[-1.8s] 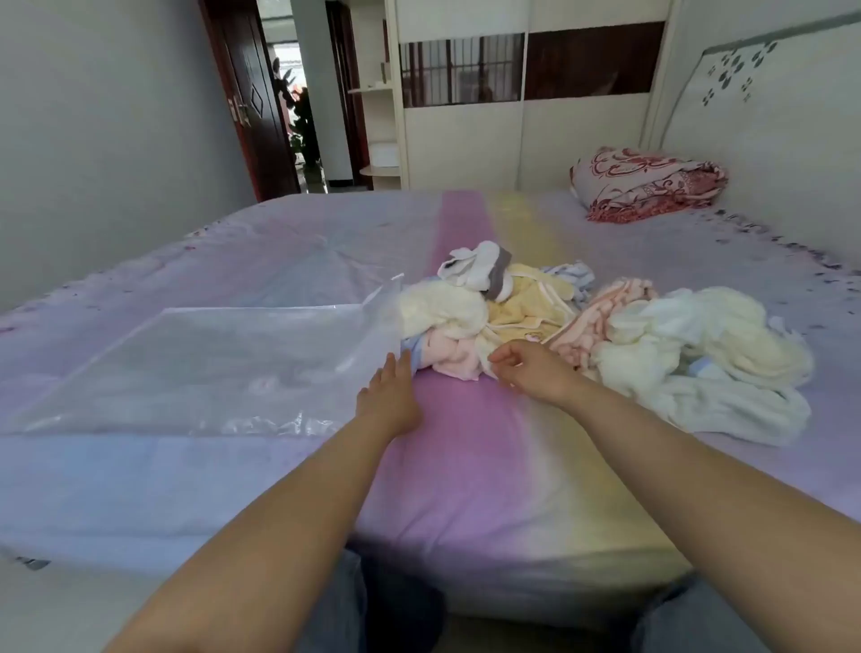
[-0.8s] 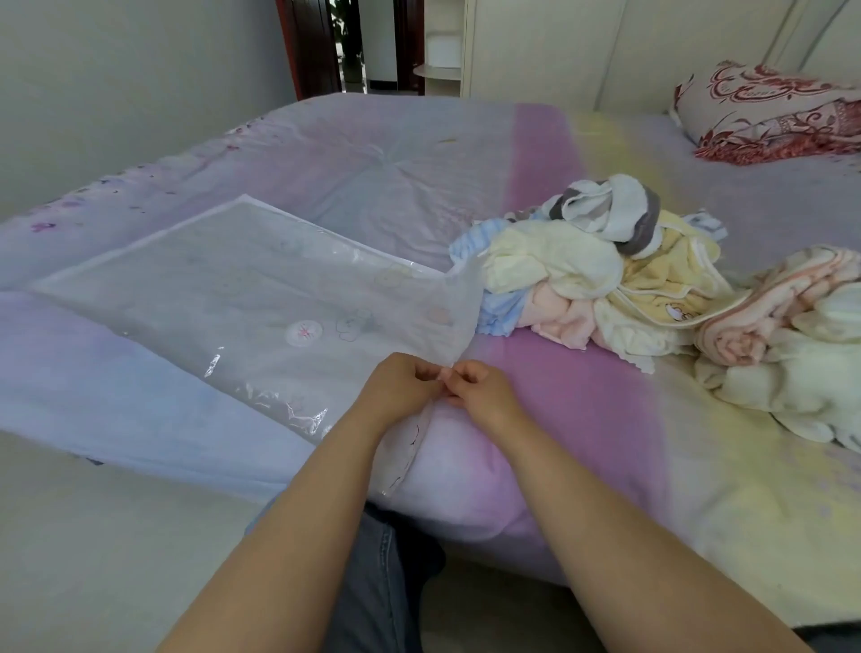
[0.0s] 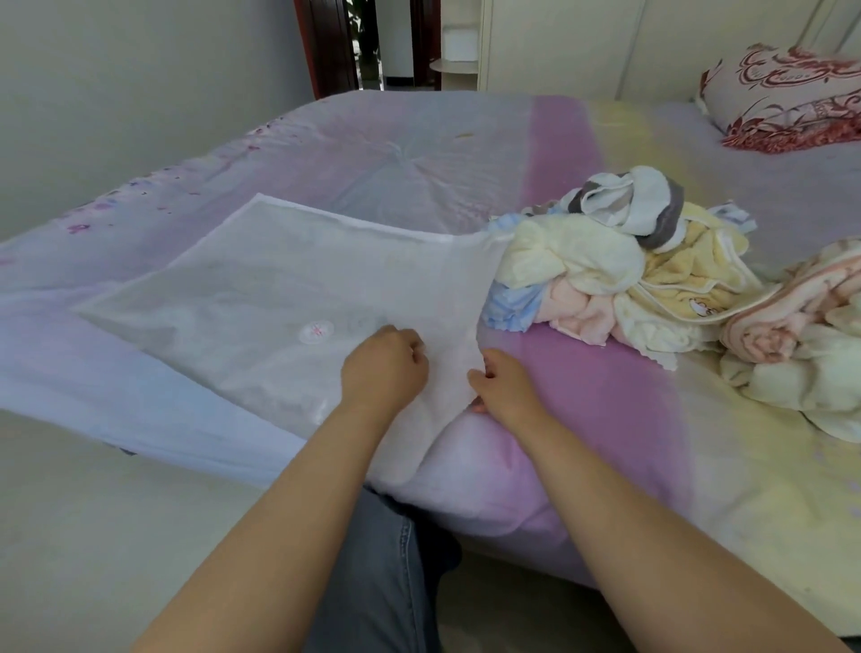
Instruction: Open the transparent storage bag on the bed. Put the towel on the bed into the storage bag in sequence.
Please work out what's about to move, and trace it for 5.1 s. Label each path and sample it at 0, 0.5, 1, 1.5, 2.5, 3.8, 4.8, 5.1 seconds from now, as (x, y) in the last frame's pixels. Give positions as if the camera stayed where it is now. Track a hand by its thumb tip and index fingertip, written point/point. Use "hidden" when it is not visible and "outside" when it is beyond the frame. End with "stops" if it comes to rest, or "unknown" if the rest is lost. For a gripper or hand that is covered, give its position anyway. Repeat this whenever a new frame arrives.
transparent storage bag: (303, 312) (280, 318) (270, 303) (276, 301) (286, 311) (268, 318) (271, 322) (266, 326)
cream towel: (569, 253) (569, 253) (569, 253) (529, 278) (435, 355) (316, 283) stops
blue striped towel: (513, 304) (513, 304) (513, 304) (513, 304) (513, 304) (511, 302) (526, 370) (538, 404)
left hand: (412, 347)/(416, 350) (367, 252)/(359, 266) (361, 251)/(372, 243) (368, 259)/(380, 240) (383, 278)/(394, 251) (367, 280)/(374, 256) (360, 283)/(367, 261) (363, 282)/(367, 260)
right hand: (472, 371)/(469, 364) (441, 393)/(449, 332) (425, 360)/(436, 342) (544, 292)/(564, 261) (458, 357)/(462, 309) (513, 293)/(518, 303) (521, 388)/(520, 344) (531, 399)/(518, 373)

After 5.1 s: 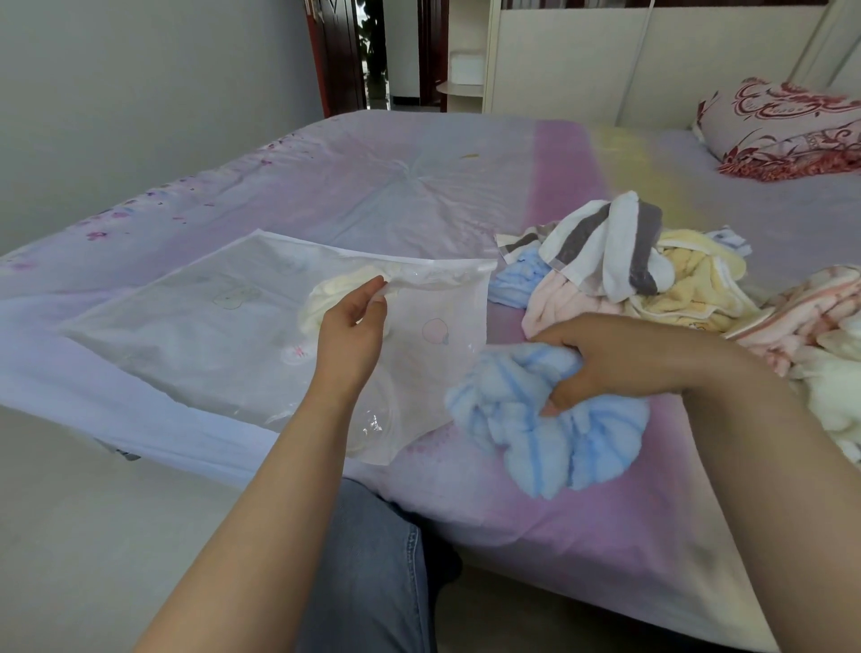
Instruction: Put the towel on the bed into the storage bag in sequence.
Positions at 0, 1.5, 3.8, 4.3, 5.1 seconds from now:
transparent storage bag: (289, 334) (307, 326) (329, 341) (305, 339) (293, 334)
blue striped towel: (545, 415) (275, 284) stops
grey and white striped towel: (608, 245) (595, 231) (610, 374) (461, 391) (388, 365)
left hand: (379, 294)/(383, 274) (414, 300)/(425, 283) (574, 411)/(577, 331) (388, 309)/(381, 328) (383, 312)/(382, 336)
right hand: (539, 409)/(527, 385) (595, 250)/(621, 213) (599, 399)/(606, 390) (477, 410)/(491, 352) (401, 413)/(417, 369)

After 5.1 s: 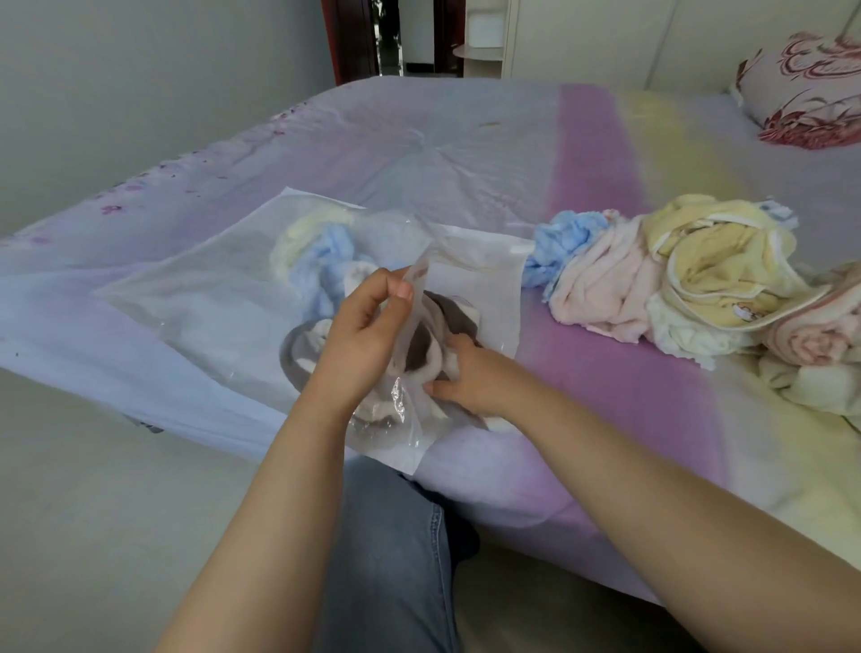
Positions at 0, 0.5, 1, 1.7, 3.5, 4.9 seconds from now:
transparent storage bag: (316, 310) (317, 305) (330, 306) (346, 317) (330, 324) (322, 304)
grey and white striped towel: (410, 343) (289, 281) stops
pink towel: (605, 280) (605, 280) (609, 274) (654, 364) (643, 331) (413, 325)
left hand: (409, 287)/(408, 313) (408, 282)/(415, 300) (441, 286)/(438, 303) (637, 400)/(620, 319) (460, 370)/(452, 299) (406, 309)/(426, 269)
right hand: (424, 393)/(440, 348) (446, 331)/(432, 332) (596, 323)/(607, 308) (651, 311)/(620, 316) (629, 316)/(623, 316) (413, 360)/(441, 324)

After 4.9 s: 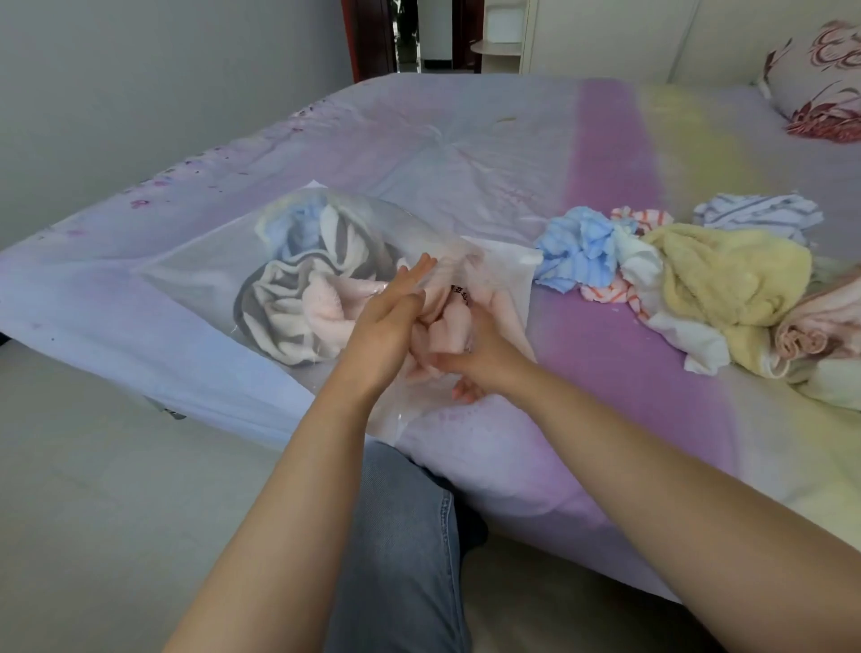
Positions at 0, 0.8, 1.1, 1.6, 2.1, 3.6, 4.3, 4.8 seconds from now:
pink towel: (424, 312) (404, 246) stops
yellow towel: (733, 280) (759, 278) (747, 265) (700, 366) (636, 410) (479, 369) (430, 330) (335, 293)
left hand: (417, 296)/(438, 258) (487, 317)/(484, 254) (516, 321)/(525, 267) (639, 388)/(607, 286) (600, 369)/(569, 346) (440, 290)/(442, 249) (407, 290)/(422, 257) (414, 297)/(431, 266)
right hand: (424, 347)/(452, 314) (632, 285)/(655, 247) (729, 274)/(732, 279) (645, 325)/(656, 297) (642, 406)/(630, 424) (461, 396)/(478, 337) (430, 374)/(442, 310) (395, 320)/(393, 292)

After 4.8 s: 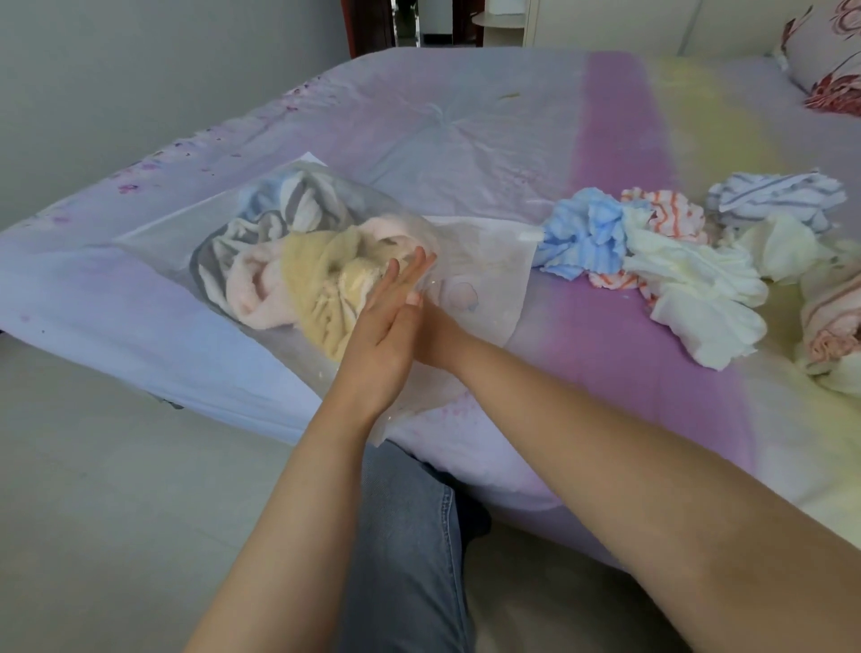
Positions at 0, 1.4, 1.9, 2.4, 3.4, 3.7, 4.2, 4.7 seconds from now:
transparent storage bag: (330, 272) (469, 264) (498, 266) (498, 266) (472, 245) (472, 253) (486, 256) (488, 261)
yellow towel: (330, 283) (488, 214) stops
white towel: (710, 326) (698, 299) (727, 389) (652, 424) (427, 261) (403, 262) stops
white towel: (700, 269) (700, 269) (700, 269) (700, 269) (700, 269) (700, 269) (674, 319) (574, 354)
left hand: (414, 287)/(432, 253) (439, 277)/(413, 254) (681, 444)/(691, 333) (623, 426)/(607, 363) (464, 305)/(469, 260) (471, 307)/(467, 267) (472, 305)/(467, 266) (503, 323)/(478, 260)
right hand: (395, 309)/(392, 280) (684, 334)/(723, 287) (713, 401)/(708, 372) (626, 424)/(631, 404) (458, 293)/(459, 269) (583, 338)/(556, 328) (694, 333)/(706, 305) (591, 371)/(589, 339)

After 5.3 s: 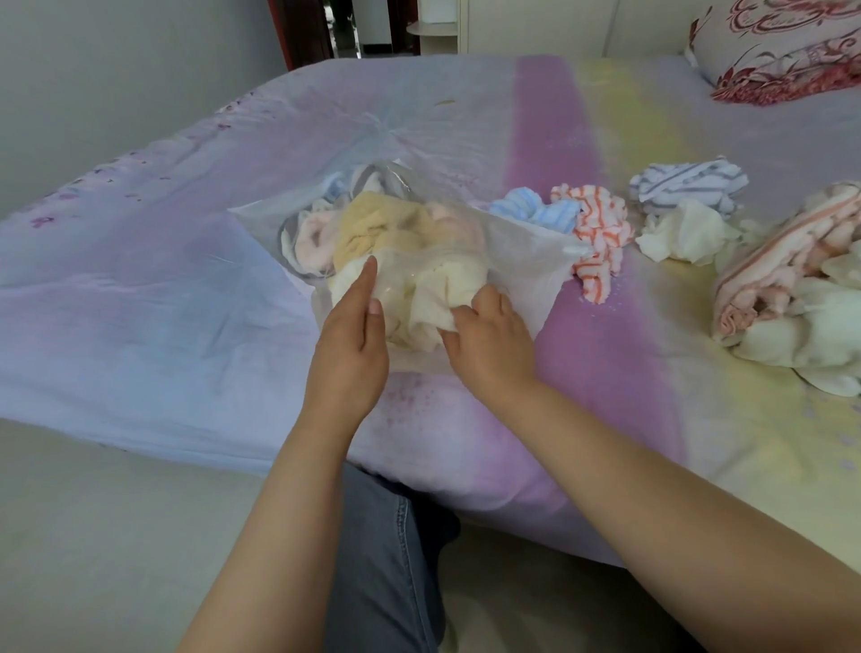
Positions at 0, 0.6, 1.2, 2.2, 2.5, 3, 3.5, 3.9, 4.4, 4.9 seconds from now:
transparent storage bag: (401, 263) (381, 258) (389, 260) (393, 263) (393, 263) (393, 263) (390, 244) (380, 226) (386, 242) (405, 251)
white towel: (437, 296) (430, 276) stops
blue striped towel: (534, 210) (534, 210) (528, 212) (589, 372) (540, 399) (509, 390) (409, 255) (373, 211) (394, 234) (394, 234)
left hand: (374, 298)/(373, 256) (355, 311)/(349, 270) (377, 306)/(374, 276) (566, 396)/(539, 373) (530, 436)/(490, 378) (420, 343)/(415, 319) (355, 260)/(361, 208) (338, 259)/(378, 192) (369, 268)/(404, 269) (420, 290)/(442, 286)
right hand: (444, 328)/(458, 309) (431, 337)/(420, 318) (551, 279)/(539, 254) (605, 320)/(617, 269) (512, 427)/(522, 328) (513, 368)/(546, 327) (391, 258)/(404, 221) (367, 250)/(363, 220) (423, 296)/(416, 276) (556, 306)/(563, 294)

